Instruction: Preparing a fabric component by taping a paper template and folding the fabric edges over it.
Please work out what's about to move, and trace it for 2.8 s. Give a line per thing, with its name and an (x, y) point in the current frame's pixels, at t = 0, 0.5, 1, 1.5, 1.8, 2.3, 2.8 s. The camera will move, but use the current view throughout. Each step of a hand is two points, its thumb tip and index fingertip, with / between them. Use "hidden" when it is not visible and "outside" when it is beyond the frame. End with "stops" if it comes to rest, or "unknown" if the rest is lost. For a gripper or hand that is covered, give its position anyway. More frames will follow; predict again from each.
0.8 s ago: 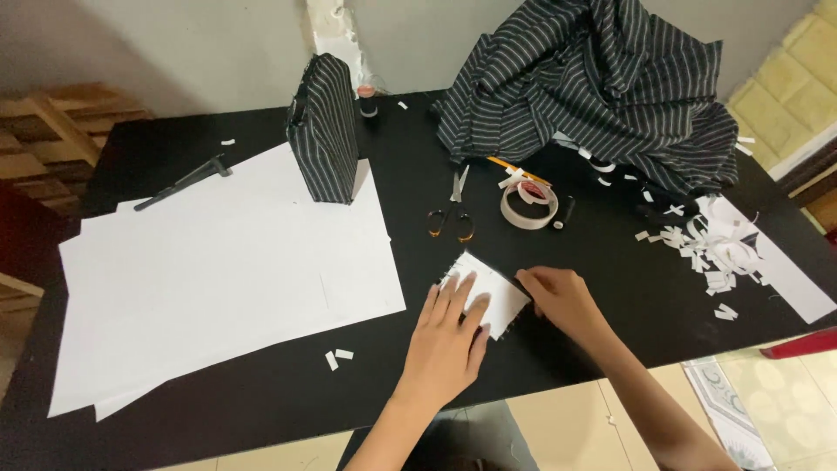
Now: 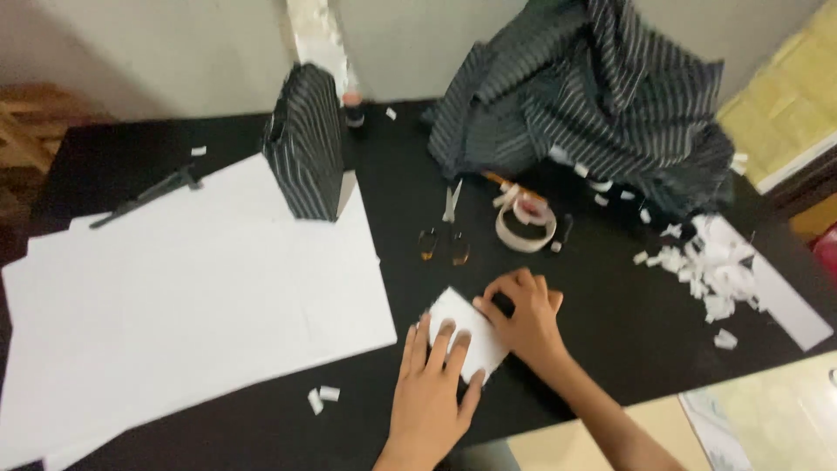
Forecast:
right hand: (477, 304)/(484, 303) (487, 301)/(472, 282) (478, 313)/(456, 285) (484, 308)/(452, 282) (483, 300)/(453, 274) (501, 306)/(481, 262) (478, 339)/(467, 283)

